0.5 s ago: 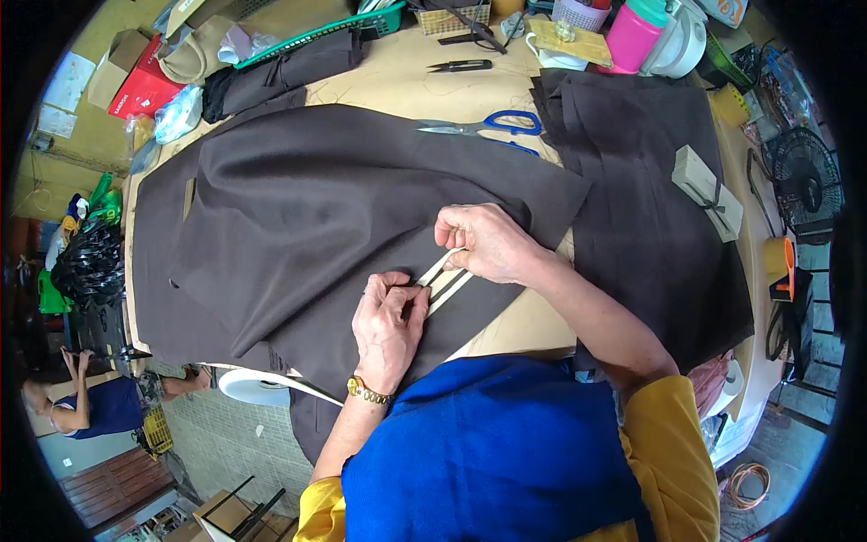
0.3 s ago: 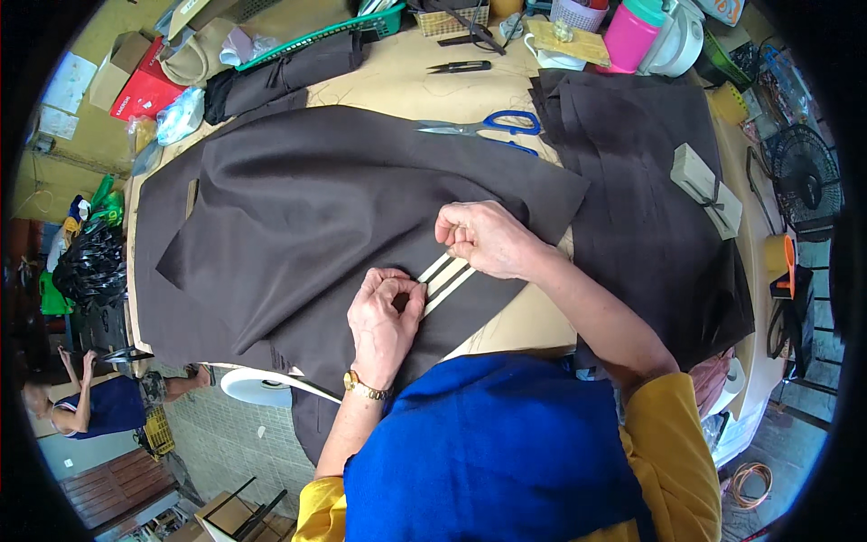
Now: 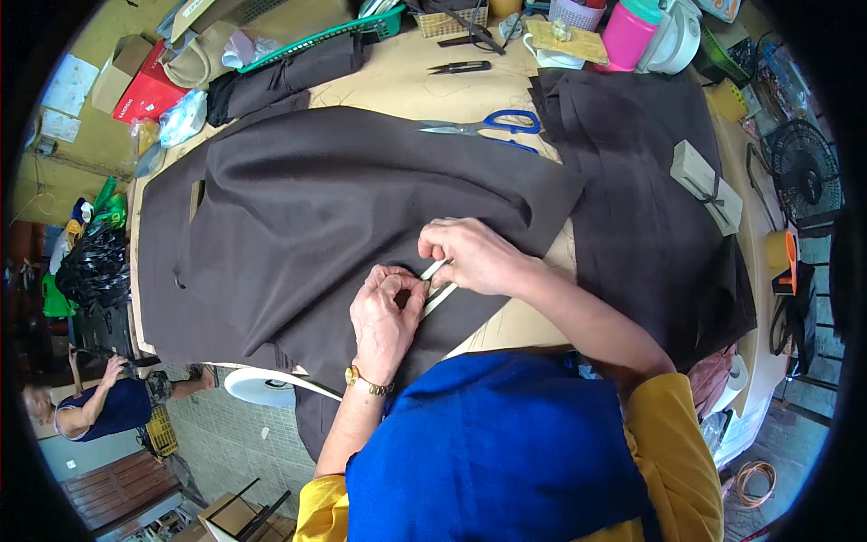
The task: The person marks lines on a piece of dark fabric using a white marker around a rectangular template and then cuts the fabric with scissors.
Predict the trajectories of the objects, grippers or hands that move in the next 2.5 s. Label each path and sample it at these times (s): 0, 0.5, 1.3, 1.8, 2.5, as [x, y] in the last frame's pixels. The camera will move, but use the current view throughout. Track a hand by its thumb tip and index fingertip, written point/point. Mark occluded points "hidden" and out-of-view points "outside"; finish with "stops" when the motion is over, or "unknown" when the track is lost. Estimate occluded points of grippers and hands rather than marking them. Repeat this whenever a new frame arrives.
narrow cream tape strip: [440, 264] [431, 273] [421, 282] [419, 281] [431, 268]
left hand: [420, 288]/[414, 286] [414, 310]/[404, 299] [404, 310]/[398, 304] [408, 327]/[402, 295] [419, 348]/[399, 302]
right hand: [438, 275]/[435, 253] [438, 274]/[437, 252] [426, 285]/[425, 265] [433, 273]/[425, 264] [457, 317]/[448, 268]

